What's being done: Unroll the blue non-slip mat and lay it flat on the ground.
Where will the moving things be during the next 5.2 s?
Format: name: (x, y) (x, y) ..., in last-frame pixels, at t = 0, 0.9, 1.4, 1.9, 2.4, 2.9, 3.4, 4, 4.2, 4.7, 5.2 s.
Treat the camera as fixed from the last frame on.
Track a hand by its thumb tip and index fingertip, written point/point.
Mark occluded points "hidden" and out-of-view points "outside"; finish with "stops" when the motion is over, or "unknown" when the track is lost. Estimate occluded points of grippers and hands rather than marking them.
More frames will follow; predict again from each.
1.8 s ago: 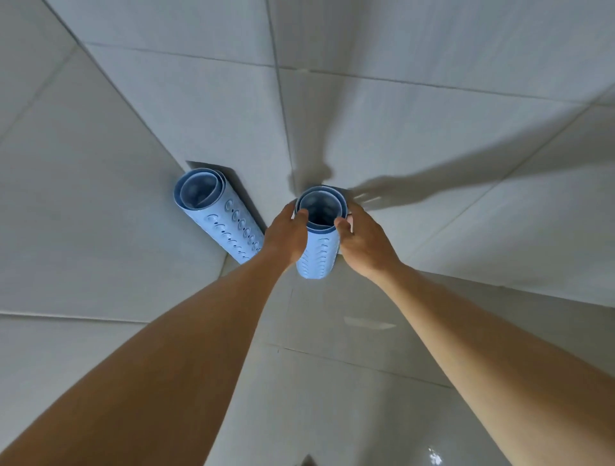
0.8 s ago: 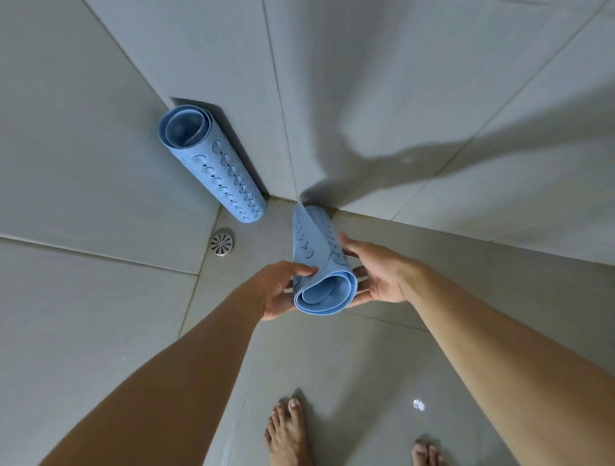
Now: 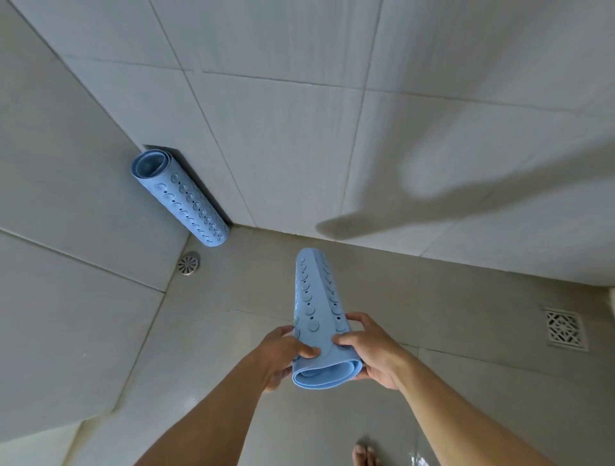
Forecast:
blue non-slip mat: (321, 317) (370, 356) (360, 355) (355, 349) (348, 345) (344, 342) (344, 340) (342, 336) (343, 334) (348, 334) (357, 333)
left hand: (319, 360)/(305, 332) (355, 414)/(349, 355) (346, 399)/(361, 385) (335, 368)/(338, 352) (321, 369)/(322, 345) (323, 365)/(324, 338) (334, 365)/(325, 341) (324, 360)/(314, 337) (323, 357)/(313, 334) (322, 355)/(313, 332) (357, 363)/(348, 339)
right hand: (335, 341)/(341, 319) (376, 410)/(379, 367) (361, 403)/(376, 355) (355, 399)/(370, 355) (349, 387)/(370, 348) (362, 382)/(370, 350) (358, 372)/(385, 346) (359, 366)/(391, 341) (362, 363)/(390, 338) (391, 359)/(400, 335) (406, 362)/(422, 340)

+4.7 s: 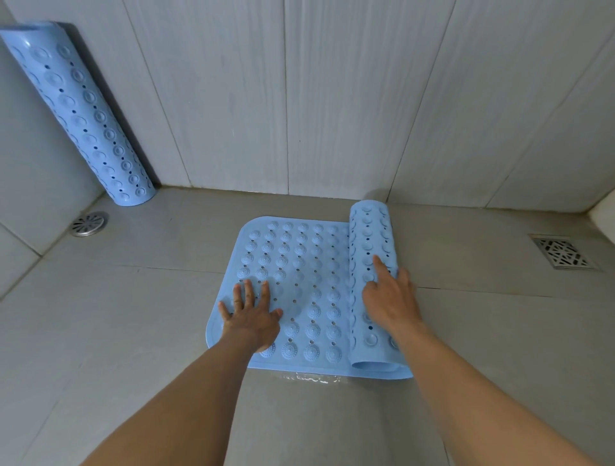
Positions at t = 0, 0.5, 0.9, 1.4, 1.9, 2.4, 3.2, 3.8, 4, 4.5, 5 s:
blue non-slip mat: (313, 291) (329, 290) (331, 291) (339, 291) (353, 296) (362, 298) (371, 294) stops
left hand: (277, 307)/(263, 279) (328, 308)/(311, 280) (366, 314)/(351, 286) (402, 321)/(385, 290) (434, 327)/(419, 294) (442, 327)/(431, 295) (309, 257)/(301, 236) (295, 245)/(284, 223) (297, 247)/(284, 225) (298, 242)/(285, 220) (301, 240)/(291, 222)
right hand: (372, 282)/(379, 251) (394, 284)/(408, 254) (406, 300)/(434, 259) (433, 298)/(466, 274) (493, 312)/(509, 285) (497, 328)/(514, 321) (349, 261)/(361, 240) (316, 243)/(322, 223) (316, 244)/(320, 224) (315, 245)/(318, 225) (323, 242)/(323, 224)

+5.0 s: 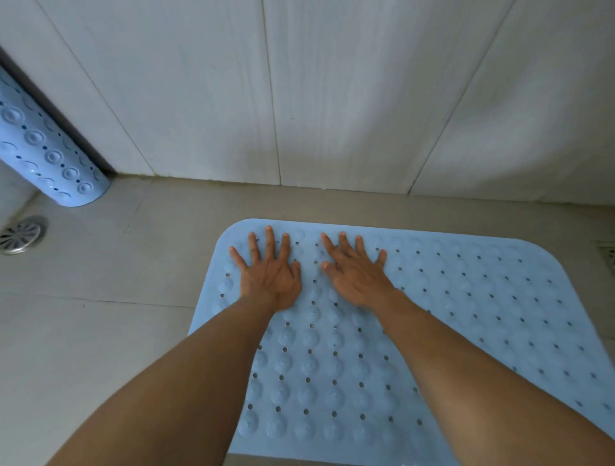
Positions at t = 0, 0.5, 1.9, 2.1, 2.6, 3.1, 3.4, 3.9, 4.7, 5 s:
left hand: (296, 258)/(283, 230) (434, 271)/(413, 240) (280, 328)/(267, 288) (275, 338)/(255, 297) (279, 333)/(258, 293) (365, 347)/(340, 305) (469, 366)/(449, 320) (473, 367)/(454, 321) (363, 354)/(340, 296) (245, 317)/(226, 254)
right hand: (325, 262)/(325, 234) (456, 267)/(472, 243) (314, 341)/(335, 302) (308, 341)/(339, 299) (310, 339)/(334, 298) (413, 353)/(415, 318) (501, 376)/(512, 335) (500, 373)/(515, 332) (441, 354)/(448, 309) (320, 301)/(339, 243)

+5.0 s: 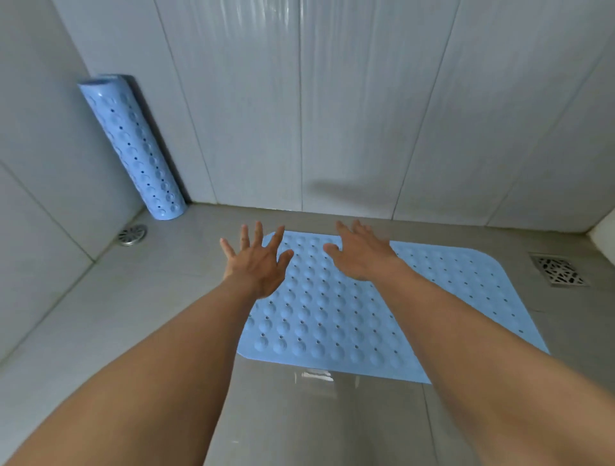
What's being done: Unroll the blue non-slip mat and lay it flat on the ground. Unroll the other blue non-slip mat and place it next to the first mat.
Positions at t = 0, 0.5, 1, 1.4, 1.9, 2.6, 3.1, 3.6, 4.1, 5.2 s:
blue non-slip mat: (135, 149) (135, 149) (135, 149) (139, 151) (152, 160) (191, 220) (232, 205) (282, 241) (308, 304) outside
left hand: (291, 249)/(282, 223) (134, 161)/(130, 137) (101, 136)/(76, 122) (110, 124)/(110, 109) (109, 139)/(110, 137) (151, 215)/(163, 212) (190, 184)/(206, 190) (271, 248)/(274, 245) (325, 335)/(322, 311) outside
right hand: (329, 243)/(340, 221) (192, 159)/(204, 133) (125, 103)/(130, 88) (111, 75)/(132, 82) (150, 105)/(146, 129) (169, 196)/(177, 204) (224, 196)/(231, 194) (307, 245)/(294, 211) (356, 279)/(345, 280) outside

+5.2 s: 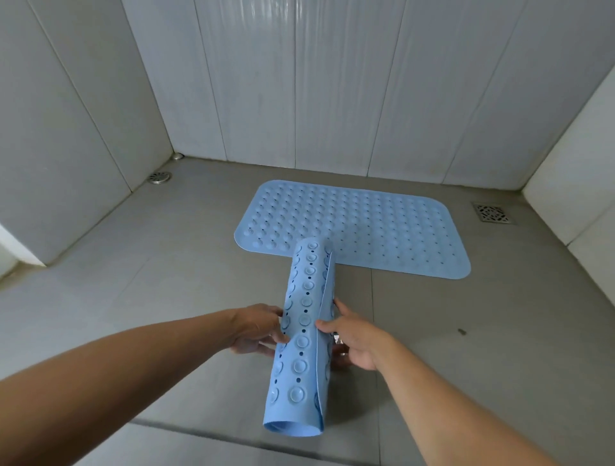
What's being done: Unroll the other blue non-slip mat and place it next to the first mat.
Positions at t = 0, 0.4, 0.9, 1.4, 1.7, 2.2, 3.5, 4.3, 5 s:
blue non-slip mat: (305, 331) (304, 336) (304, 337) (317, 339) (318, 339) (321, 340) (347, 349) stops
left hand: (280, 347)/(297, 326) (298, 330)/(293, 324) (306, 330)/(291, 278) (300, 320)/(324, 284) (319, 315)/(300, 290) (309, 316)/(301, 283) (322, 329)/(308, 291) (314, 330)/(304, 290) (277, 314)/(280, 284)
right hand: (317, 329)/(325, 301) (324, 328)/(322, 307) (327, 356)/(337, 325) (343, 353)/(355, 321) (334, 343)/(355, 319) (337, 343)/(347, 315) (336, 344)/(353, 317) (330, 343)/(345, 319) (325, 338)/(340, 315)

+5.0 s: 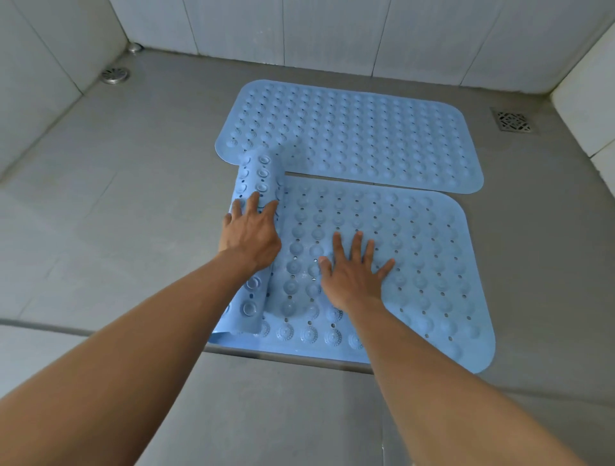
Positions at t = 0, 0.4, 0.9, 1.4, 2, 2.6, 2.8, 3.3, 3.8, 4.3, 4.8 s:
blue non-slip mat: (351, 264) (357, 264) (356, 266) (363, 266) (352, 268) (347, 267) (330, 264) (331, 264) (351, 273) stops
left hand: (270, 230)/(272, 198) (277, 244)/(268, 202) (258, 232)/(250, 201) (257, 234)/(251, 198) (241, 235)/(210, 215) (256, 246)/(228, 214) (256, 247)/(229, 213) (256, 244)/(228, 212) (234, 212)/(219, 211) (244, 188)/(235, 164) (248, 188)/(245, 164)
right hand: (324, 255)/(340, 231) (341, 258)/(359, 233) (323, 256)/(337, 229) (313, 253)/(334, 227) (319, 258)/(339, 230) (398, 252)/(431, 236) (404, 253)/(433, 234) (405, 250)/(431, 231) (349, 218)/(366, 195) (269, 194)/(274, 175) (265, 193)/(270, 173)

